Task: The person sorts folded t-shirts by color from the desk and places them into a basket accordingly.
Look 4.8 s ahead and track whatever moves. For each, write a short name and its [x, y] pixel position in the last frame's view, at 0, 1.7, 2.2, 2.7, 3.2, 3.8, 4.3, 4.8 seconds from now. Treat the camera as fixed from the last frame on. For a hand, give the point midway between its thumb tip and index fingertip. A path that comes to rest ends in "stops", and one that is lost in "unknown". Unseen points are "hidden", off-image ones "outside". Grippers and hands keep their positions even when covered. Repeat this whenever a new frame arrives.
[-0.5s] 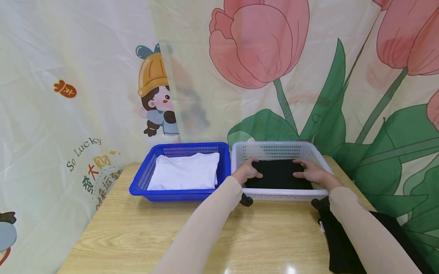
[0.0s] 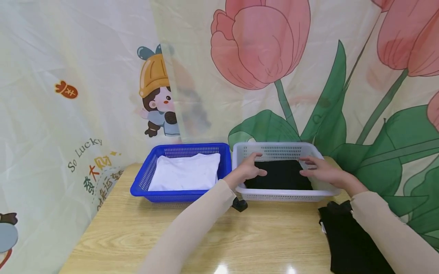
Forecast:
folded black t-shirt: [364, 242] hidden [356, 240] [333, 238] [318, 235] [304, 209] [286, 168] [280, 168]
left hand: [264, 163] [323, 237] [322, 234] [312, 232] [299, 230] [281, 204] [268, 164] [265, 162]

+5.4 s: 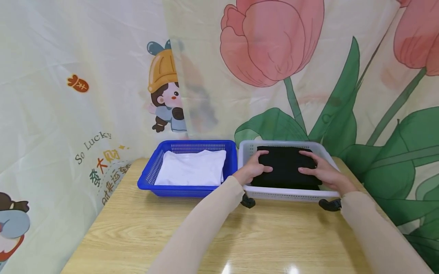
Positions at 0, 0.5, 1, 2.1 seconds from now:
left hand: [269, 160] [269, 163] [269, 165] [268, 169]
right hand: [299, 160] [297, 162] [297, 165] [298, 170]

